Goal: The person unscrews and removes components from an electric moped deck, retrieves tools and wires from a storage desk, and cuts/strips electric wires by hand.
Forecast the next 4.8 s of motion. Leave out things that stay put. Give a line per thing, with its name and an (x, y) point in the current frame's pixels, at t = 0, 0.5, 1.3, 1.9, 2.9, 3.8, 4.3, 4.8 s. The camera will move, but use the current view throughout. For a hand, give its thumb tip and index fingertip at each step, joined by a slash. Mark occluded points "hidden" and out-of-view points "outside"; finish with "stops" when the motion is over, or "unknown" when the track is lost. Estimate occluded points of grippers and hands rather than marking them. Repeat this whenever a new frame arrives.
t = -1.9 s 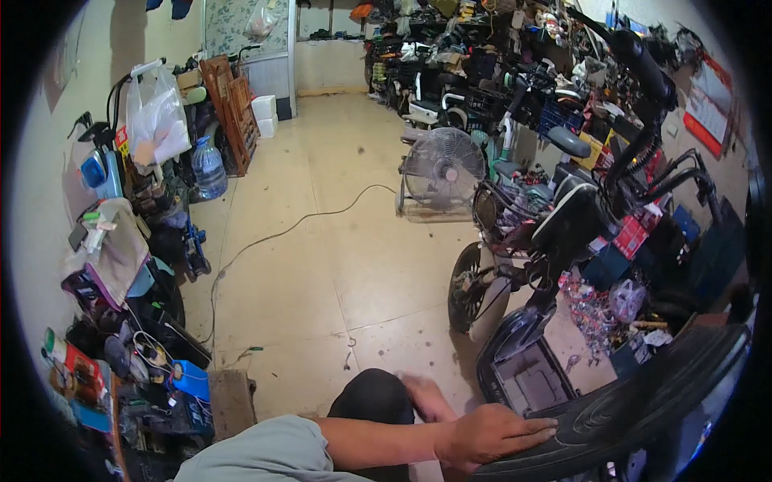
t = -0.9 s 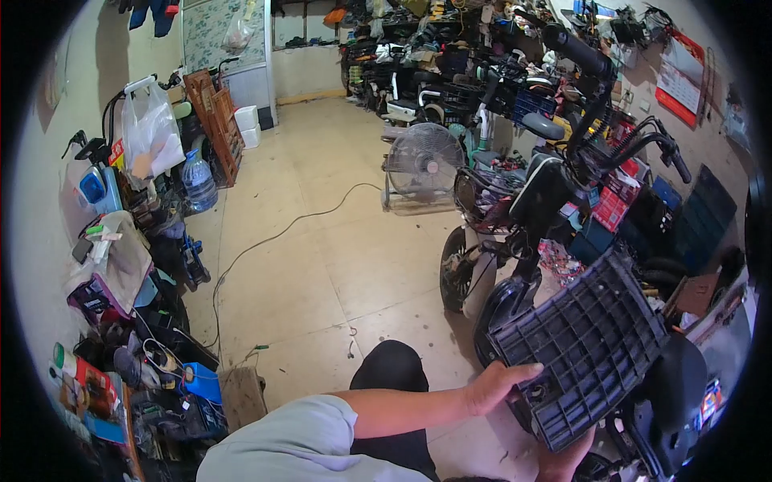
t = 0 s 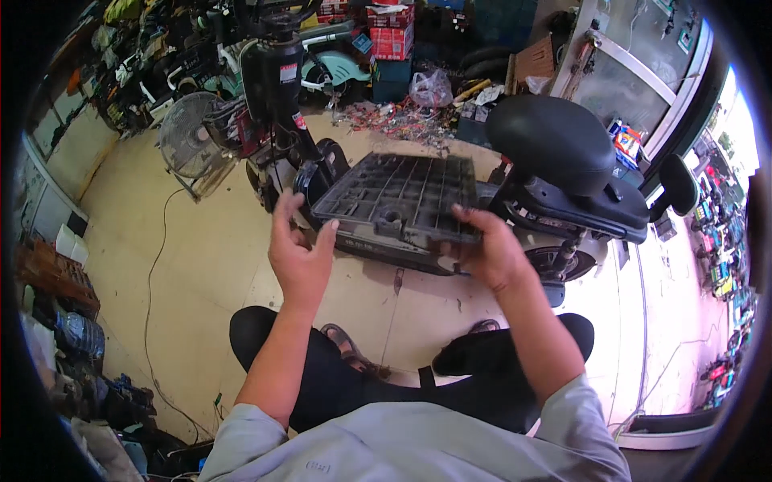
black ribbed plastic deck cover: (401, 196) (427, 222) (532, 146) (611, 167) (668, 195) (646, 183) (644, 185) (646, 192)
left hand: (323, 216)/(304, 199) (286, 221)/(299, 221) (356, 230)/(361, 224) (348, 219)/(349, 217) (368, 230)/(370, 225) (410, 242)/(394, 240) (400, 239)/(386, 239) (397, 233)/(385, 238)
right hand: (458, 209)/(448, 207) (472, 263)/(466, 253) (598, 242)/(595, 223) (649, 278)/(652, 257) (670, 277)/(669, 262) (655, 277)/(654, 255) (658, 267)/(655, 255) (657, 269)/(654, 261)

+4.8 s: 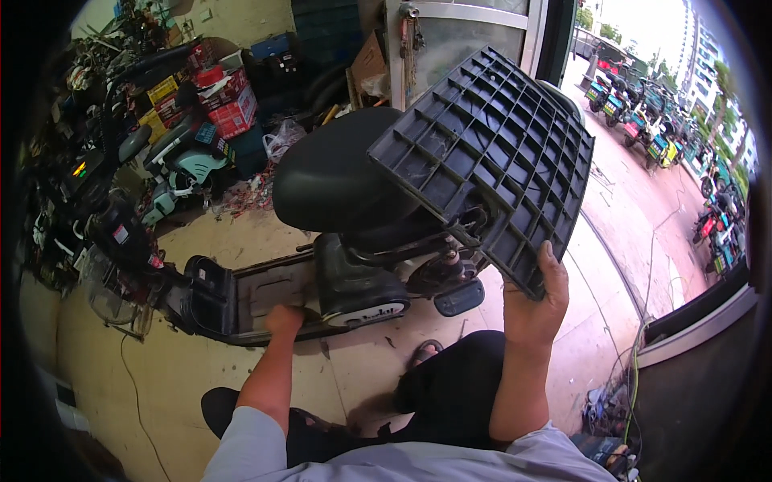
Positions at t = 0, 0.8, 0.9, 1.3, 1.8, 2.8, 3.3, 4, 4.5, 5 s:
black ribbed plastic deck cover: (492, 163) (490, 154) (500, 152) (499, 153) (496, 163) (490, 168) (535, 155) (548, 339) (530, 375) (530, 375)
short piece of wire: hidden hidden hidden hidden hidden hidden (329, 316) (327, 319) (324, 322) (346, 331)
left hand: (296, 309)/(289, 317) (303, 311)/(295, 316) (303, 309)/(297, 314) (303, 310)/(301, 313) (303, 312)/(298, 317) (306, 314)/(294, 320) (328, 335)/(318, 331) (322, 330)/(319, 336) (304, 341)/(312, 323) (320, 333)/(326, 325)
right hand: (549, 249)/(543, 238) (528, 255)/(546, 231) (530, 252)/(544, 232) (548, 243)/(537, 227) (557, 242)/(542, 234) (559, 250)/(547, 232) (582, 261)/(573, 227) (551, 357)/(544, 356) (504, 396)/(503, 400) (505, 344)/(503, 339)

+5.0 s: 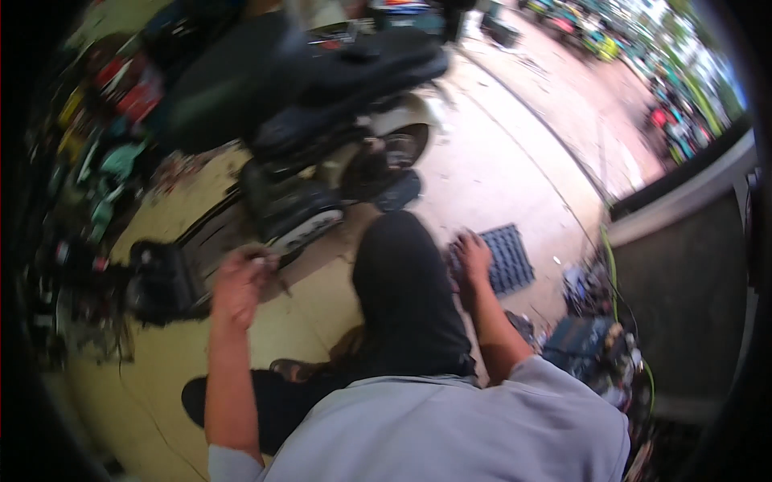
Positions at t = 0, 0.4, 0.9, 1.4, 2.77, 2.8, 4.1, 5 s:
gray battery case with handle: (220, 241) (220, 241) (220, 241) (220, 241) (230, 266) (230, 265) (209, 251) (171, 231)
short piece of wire: (275, 253) (443, 216) hidden hidden hidden hidden hidden hidden
left hand: (255, 266)/(258, 256) (431, 263)/(447, 249) (338, 303)/(341, 287) (219, 294)/(216, 280) (241, 281)/(241, 281) (241, 280)/(241, 279) (245, 237)/(238, 258) (188, 234)/(182, 264)
right hand: (457, 233)/(455, 229) (447, 209)/(414, 212) (488, 325)/(495, 329) (438, 191)/(455, 202) (211, 56)/(211, 50) (212, 55)/(212, 50) (221, 58)/(222, 55) (219, 63)/(222, 58)

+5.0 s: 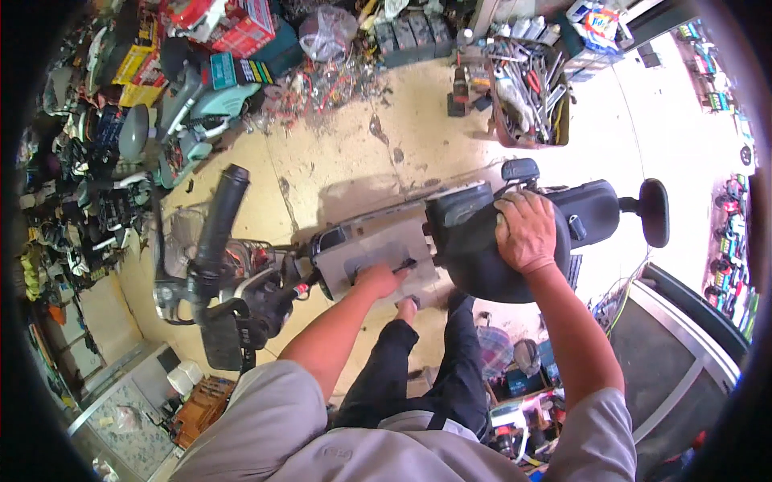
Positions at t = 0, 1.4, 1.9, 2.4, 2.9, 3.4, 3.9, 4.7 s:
gray battery case with handle: (376, 253) (349, 161) (380, 121) (405, 37) (411, 31) stops
left hand: (408, 272)/(388, 279) (362, 147)/(346, 170) (390, 124)/(372, 131) (412, 46)/(403, 46) (373, 11)/(365, 10) (467, 134)/(460, 123) (515, 186)/(501, 188) (542, 193)/(529, 188)
right hand: (502, 218)/(502, 204) (484, 217)/(489, 201) (488, 251)/(491, 230) (496, 271)/(491, 255) (497, 298)/(496, 282) (493, 249)/(490, 230) (578, 235)/(593, 225) (573, 238)/(584, 228)

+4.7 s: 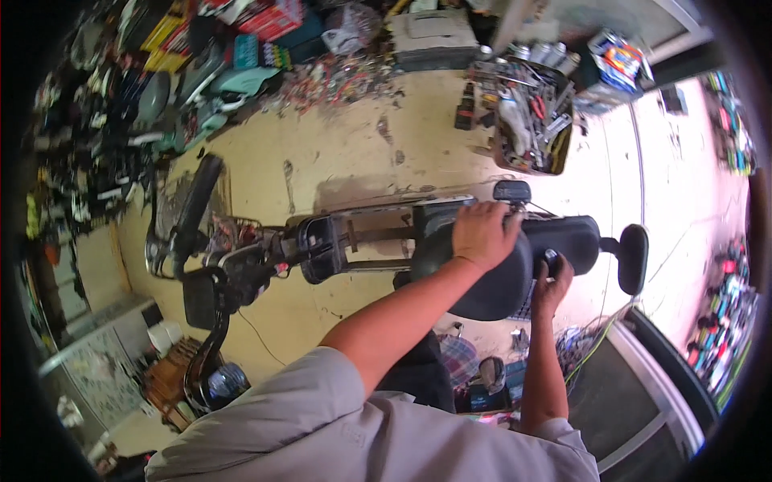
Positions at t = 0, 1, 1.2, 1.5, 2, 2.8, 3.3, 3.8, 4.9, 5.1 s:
black key fob: (551, 261) (381, 366) (368, 374) (359, 390) (302, 416) (236, 330) (240, 278) (214, 285) hidden hidden
wire basket lid: hidden hidden hidden (211, 285) (211, 285) (211, 285) (240, 275) (203, 286) (234, 291) (245, 302)
purple cloth bundled with red and blue packaging: hidden hidden hidden (216, 279) (216, 279) (216, 279) (216, 279) (216, 279) (245, 269) (244, 269)
left hand: (515, 217)/(504, 210) (377, 361)/(378, 356) (374, 371)/(375, 369) (364, 388)/(367, 384) (295, 413)/(295, 405) (236, 330)/(237, 323) (241, 279)/(242, 273) (216, 290)/(218, 285) (245, 291)/(248, 277) (242, 286)/(250, 273)
right hand: (547, 267)/(561, 258) (400, 379)/(401, 367) (453, 375)/(457, 368) (502, 360)/(507, 355) (242, 414)/(249, 401) (340, 402)/(333, 393) (287, 362)/(290, 362) (249, 327)/(253, 324) (255, 287)/(259, 283) (261, 286)/(265, 282)

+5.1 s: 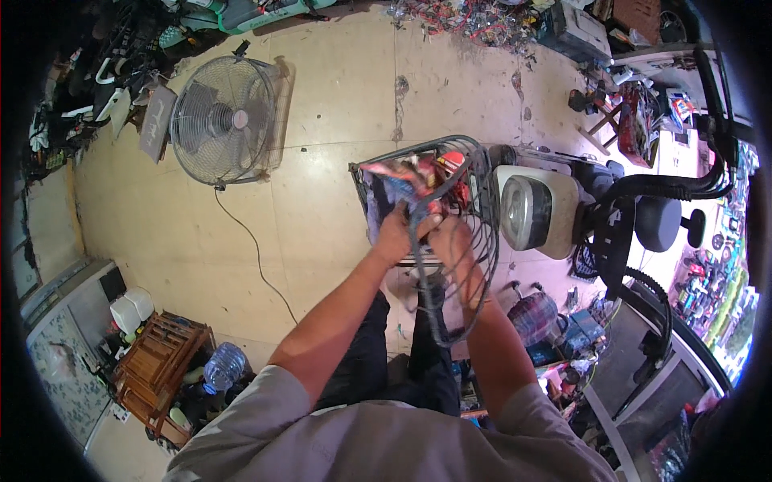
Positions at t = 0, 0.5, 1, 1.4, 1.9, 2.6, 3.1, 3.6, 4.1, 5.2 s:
black key fob: hidden hidden hidden hidden hidden hidden hidden hidden (301, 231) (524, 452)
wire basket lid: (456, 247) (484, 248) (500, 241) (508, 242) (516, 235) (512, 236) (449, 241) (420, 201) (445, 183) (445, 183)
purple cloth bundled with red and blue packaging: (408, 196) (419, 196) (428, 189) (430, 195) (430, 198) (415, 207) (415, 180) (419, 182) (433, 180) (433, 180)
left hand: (434, 222)/(416, 204) (403, 245)/(379, 197) (433, 225)/(429, 215) (437, 233)/(428, 216) (449, 235)/(447, 205) (410, 226)/(380, 191) (425, 200)/(415, 185) (401, 194)/(395, 167) (276, 221)/(292, 200) (543, 445)/(547, 432)
right hand: (434, 225)/(437, 220) (462, 209)/(472, 205) (462, 210)/(469, 199) (462, 215)/(461, 207) (474, 204)/(462, 198) (448, 208)/(453, 202) (430, 217)/(446, 190) (413, 221)/(416, 212) (381, 312)/(376, 289) (595, 419)/(606, 391)

